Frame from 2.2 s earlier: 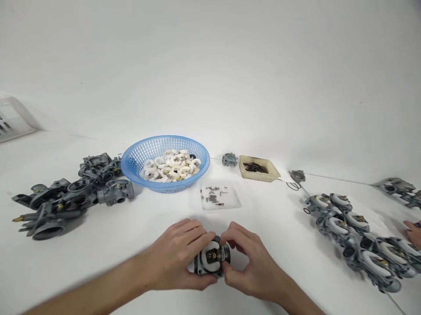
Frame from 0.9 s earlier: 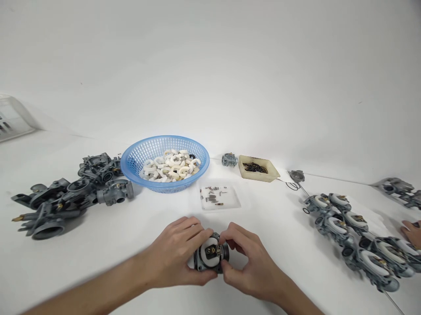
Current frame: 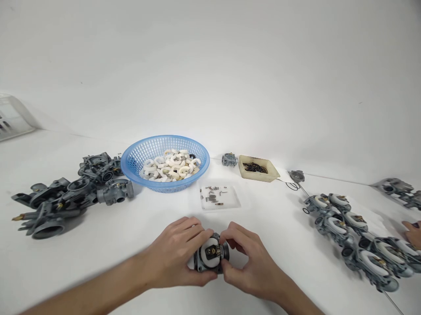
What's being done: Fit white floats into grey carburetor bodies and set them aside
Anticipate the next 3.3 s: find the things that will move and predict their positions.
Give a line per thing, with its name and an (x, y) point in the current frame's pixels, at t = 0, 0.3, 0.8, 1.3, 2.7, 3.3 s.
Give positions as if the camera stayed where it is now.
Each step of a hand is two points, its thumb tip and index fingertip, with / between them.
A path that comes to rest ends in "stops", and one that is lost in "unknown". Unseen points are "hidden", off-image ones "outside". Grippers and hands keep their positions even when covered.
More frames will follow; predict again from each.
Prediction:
left hand: (214, 268)/(216, 238) (213, 268)/(218, 239) (213, 267)/(216, 239) (213, 268)/(216, 238) (212, 269)/(216, 238) (206, 275)/(213, 234)
right hand: (231, 262)/(223, 249) (231, 260)/(222, 248) (231, 262)/(223, 249) (231, 262)/(223, 250) (228, 262)/(221, 249) (220, 272)/(210, 228)

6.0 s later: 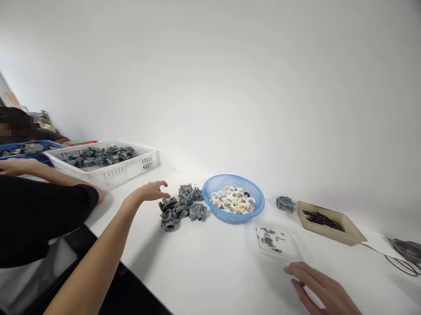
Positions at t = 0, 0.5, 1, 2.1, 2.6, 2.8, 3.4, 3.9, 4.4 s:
grey carburetor body: (167, 205) (166, 206) (199, 201) (285, 287) (285, 291) (286, 290) (284, 284) (283, 282) (279, 284)
left hand: (173, 191)/(171, 188) (171, 203)/(171, 203) (201, 200)/(204, 202) outside/(277, 282) outside/(278, 282) outside/(275, 275) (279, 308)/(279, 258) (268, 290)/(275, 250) (276, 311)/(280, 255)

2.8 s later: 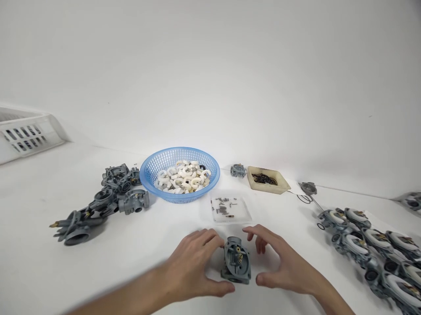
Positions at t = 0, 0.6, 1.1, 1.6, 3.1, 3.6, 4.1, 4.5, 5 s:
grey carburetor body: (236, 261) (235, 259) (234, 257) (230, 260) (229, 257) (231, 254) (230, 252) (229, 255) (228, 258)
white plastic float: hidden hidden hidden hidden hidden hidden (192, 178) (234, 228) (241, 247)
left hand: (230, 291)/(226, 251) (229, 283)/(231, 231) (220, 272)/(228, 226) (227, 289)/(232, 229) (231, 284)/(226, 245) (229, 292)/(229, 240) (229, 289)/(228, 241) (223, 276)/(226, 240) (225, 272)/(231, 239)
right hand: (254, 277)/(241, 231) (244, 282)/(233, 238) (254, 271)/(240, 233) (246, 280)/(233, 232) (242, 279)/(237, 231) (201, 187)/(197, 180) (191, 183)/(190, 174) (236, 233)/(225, 217) (244, 254)/(239, 231)

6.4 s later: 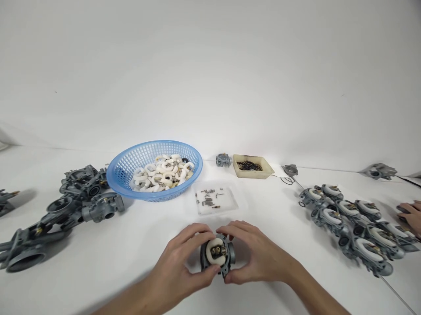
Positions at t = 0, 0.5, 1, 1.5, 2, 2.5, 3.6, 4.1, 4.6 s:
white plastic float: (216, 251) (216, 252) (216, 253) (216, 253) (191, 219) (215, 254) (216, 255) stops
left hand: (211, 262)/(218, 241) (212, 264)/(217, 243) (214, 263)/(218, 242) (214, 264)/(215, 239) (184, 209)/(199, 224) (216, 269)/(217, 243) (215, 275)/(216, 244) (221, 282)/(219, 241) (223, 283)/(221, 241)
right hand: (229, 275)/(216, 237) (234, 268)/(213, 237) (228, 280)/(215, 237) (227, 282)/(216, 236) (228, 281)/(215, 236) (226, 286)/(215, 237) (205, 200)/(209, 196) (206, 204)/(210, 201) (205, 203)/(211, 201)

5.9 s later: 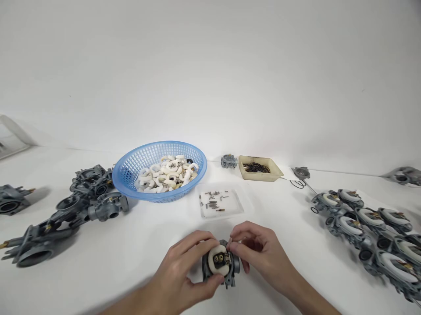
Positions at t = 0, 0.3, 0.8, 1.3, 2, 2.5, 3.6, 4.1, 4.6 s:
left hand: (216, 271)/(221, 245) (215, 267)/(220, 245) (215, 265)/(220, 244) (214, 264)/(220, 244) (214, 268)/(218, 245) (213, 267)/(220, 245) (217, 283)/(220, 242) (214, 287)/(221, 243) (217, 280)/(223, 245)
right hand: (230, 243)/(231, 240) (227, 245)/(229, 246) (225, 238)/(228, 241) (228, 236)/(227, 242) (231, 233)/(229, 241) (233, 251)/(232, 246) (232, 271)/(226, 236) (234, 273)/(227, 233) (240, 275)/(229, 233)

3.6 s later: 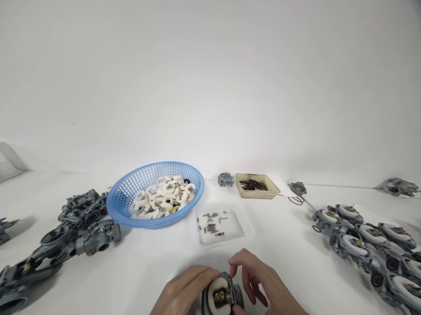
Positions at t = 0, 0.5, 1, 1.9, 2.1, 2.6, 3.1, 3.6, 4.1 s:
grey carburetor body: (222, 297) (222, 300) (223, 304) (222, 307) (221, 308) (221, 307) stops
left hand: outside/(221, 274) outside/(223, 275) outside/(224, 277) outside/(226, 283) stops
right hand: (236, 311)/(227, 267) (238, 314)/(227, 263) outside/(229, 262) outside/(231, 263) (246, 304)/(230, 261) (242, 308)/(228, 265) (245, 308)/(230, 262) (247, 304)/(229, 266) outside/(227, 269)

